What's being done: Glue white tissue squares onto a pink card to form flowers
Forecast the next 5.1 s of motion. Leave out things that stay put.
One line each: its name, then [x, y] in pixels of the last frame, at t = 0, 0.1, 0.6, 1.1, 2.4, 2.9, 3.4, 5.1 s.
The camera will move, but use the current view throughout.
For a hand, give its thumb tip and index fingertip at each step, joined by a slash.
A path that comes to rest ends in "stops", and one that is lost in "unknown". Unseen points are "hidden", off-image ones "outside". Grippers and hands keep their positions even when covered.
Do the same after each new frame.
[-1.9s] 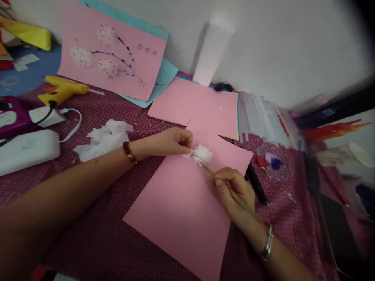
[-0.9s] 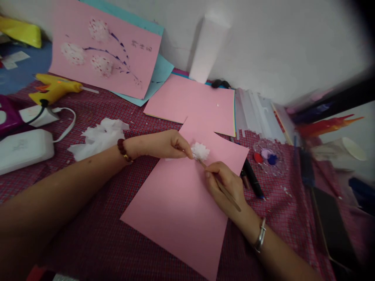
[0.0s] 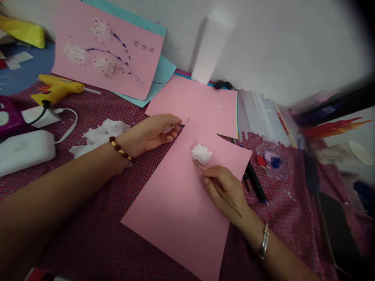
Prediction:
pink card with one white tissue flower: [189, 195] [189, 195] [189, 195] [189, 195] [189, 195] [189, 195] [189, 195] [194, 219]
thin wooden stick: [219, 190] [220, 189] [225, 186] [224, 188] [228, 181] [222, 189] [210, 198] hidden
small white tissue square: [168, 129] [169, 134] [170, 140] [171, 140] [197, 159] [197, 158] [197, 159] hidden
left hand: [180, 125]/[181, 123] [180, 133]/[185, 126] [185, 132]/[189, 135] [172, 142]/[177, 137] [191, 158]/[197, 157] [192, 157]/[197, 157] [194, 146]/[196, 148] [173, 199]/[171, 154]
right hand: [208, 179]/[204, 178] [209, 178]/[205, 177] [212, 176]/[209, 176] [213, 176]/[209, 177] [216, 172]/[213, 172] [211, 177]/[207, 178] [204, 186]/[198, 184] unknown

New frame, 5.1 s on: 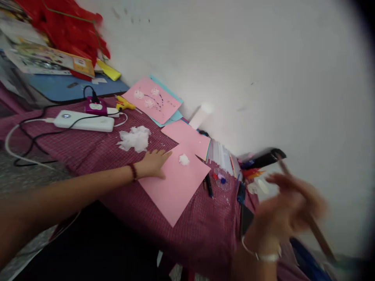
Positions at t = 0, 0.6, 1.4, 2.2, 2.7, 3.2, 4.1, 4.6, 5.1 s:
pink card with one white tissue flower: [175, 180] [173, 173] [170, 173] [165, 185] [166, 188] [168, 182] [168, 177] stops
thin wooden stick: hidden [237, 196] hidden hidden [192, 184] [203, 176] [195, 171] stops
left hand: [164, 175]/[170, 151] [164, 156]/[167, 156] [160, 154]/[161, 156] [155, 159]/[161, 154] [154, 164]/[159, 156] [158, 163]/[155, 165] [165, 161]/[174, 153] [163, 166]/[174, 164] [165, 164]/[175, 163]

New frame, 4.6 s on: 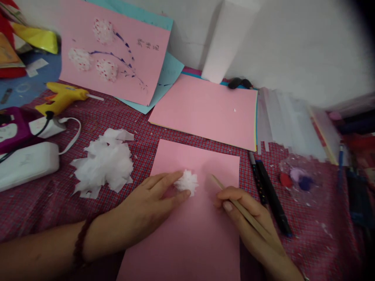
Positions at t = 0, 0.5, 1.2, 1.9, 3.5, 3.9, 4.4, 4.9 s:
thin wooden stick: [240, 208] [239, 210] [231, 204] [233, 206] [245, 211] [239, 222] [233, 222] [232, 226]
left hand: [168, 205]/[190, 194] [171, 203]/[191, 193] [90, 136]/[96, 143] [103, 135]/[114, 127] unknown
right hand: [225, 203]/[216, 202] [222, 203]/[215, 201] [219, 205]/[213, 194] [219, 206]/[212, 199] [228, 202]/[222, 198] [224, 216]/[212, 211] [218, 211]/[206, 212] [214, 216]/[204, 218]

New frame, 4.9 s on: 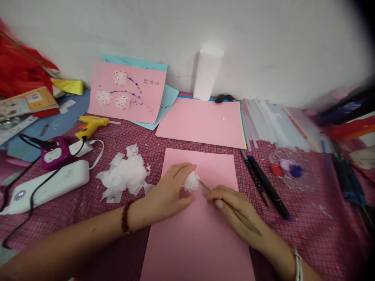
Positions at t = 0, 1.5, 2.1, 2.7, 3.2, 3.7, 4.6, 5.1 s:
pink card with one white tissue flower: [196, 217] [196, 217] [196, 217] [196, 217] [197, 212] [199, 202] stops
thin wooden stick: [231, 208] [227, 205] [227, 195] [229, 199] [256, 197] [245, 173] [214, 193] [234, 183]
left hand: [188, 194]/[195, 167] [191, 189]/[196, 177] [192, 199]/[195, 175] [165, 190]/[166, 166] outside outside/[199, 278] [176, 262]/[187, 247] [79, 125]/[65, 134]
right hand: [216, 202]/[208, 205] [217, 200]/[211, 209] [224, 193]/[215, 190] [222, 199]/[217, 192] [254, 195]/[246, 188] [238, 173]/[233, 170] [207, 191]/[196, 184] [239, 191]/[225, 183]

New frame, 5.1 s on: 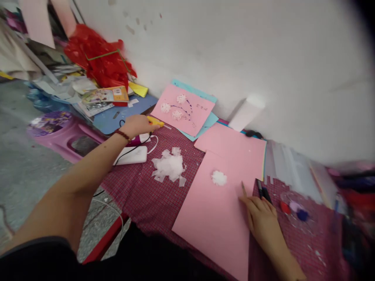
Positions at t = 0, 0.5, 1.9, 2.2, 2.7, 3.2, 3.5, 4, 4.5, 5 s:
thin wooden stick: [247, 201] [251, 200] hidden hidden hidden hidden hidden hidden hidden [255, 185]
yellow hot glue gun: [154, 122] [153, 115] [246, 193] [245, 192] [245, 192] [245, 194] [247, 193] [251, 197] [251, 197] [244, 200]
left hand: [159, 125]/[146, 127] [157, 125]/[148, 131] [225, 186]/[225, 186] [218, 184]/[221, 184] [220, 179]/[228, 183] [212, 176]/[220, 174] [213, 173]/[212, 175] [220, 202]/[228, 185] [226, 212]/[231, 201] [227, 166]/[231, 163]
right hand: [249, 209]/[239, 199] [244, 208]/[235, 198] [260, 200]/[248, 202] [259, 199]/[247, 201] [258, 200]/[246, 205] [252, 199]/[241, 201] [249, 200]/[240, 201] [249, 201]/[242, 201] [249, 201]/[241, 201] [241, 205]/[234, 198]

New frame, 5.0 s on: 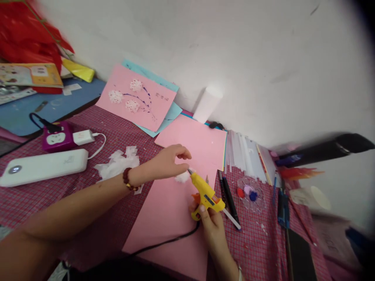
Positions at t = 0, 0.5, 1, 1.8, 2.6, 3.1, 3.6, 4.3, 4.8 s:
pink card with one white tissue flower: [173, 214] [173, 214] [173, 214] [173, 214] [173, 214] [173, 209] [172, 213] [185, 219] [185, 219]
yellow hot glue gun: [206, 195] [202, 199] [209, 194] [208, 194] [211, 193] [217, 189] [211, 194] [210, 203] [207, 204]
left hand: [185, 165]/[189, 160] [183, 160]/[182, 162] [150, 157]/[150, 161] [150, 147]/[145, 151] [186, 180]/[190, 162] [186, 190]/[188, 184] [179, 192]/[183, 184] [181, 185]/[181, 186] [179, 186]/[180, 186]
right hand: [200, 204]/[195, 196] [196, 208]/[193, 199] [202, 203]/[198, 198] [202, 203]/[197, 199] [207, 201]/[200, 197] [213, 197]/[207, 193] [209, 200]/[203, 198] [209, 211]/[203, 206] [206, 212]/[201, 211]

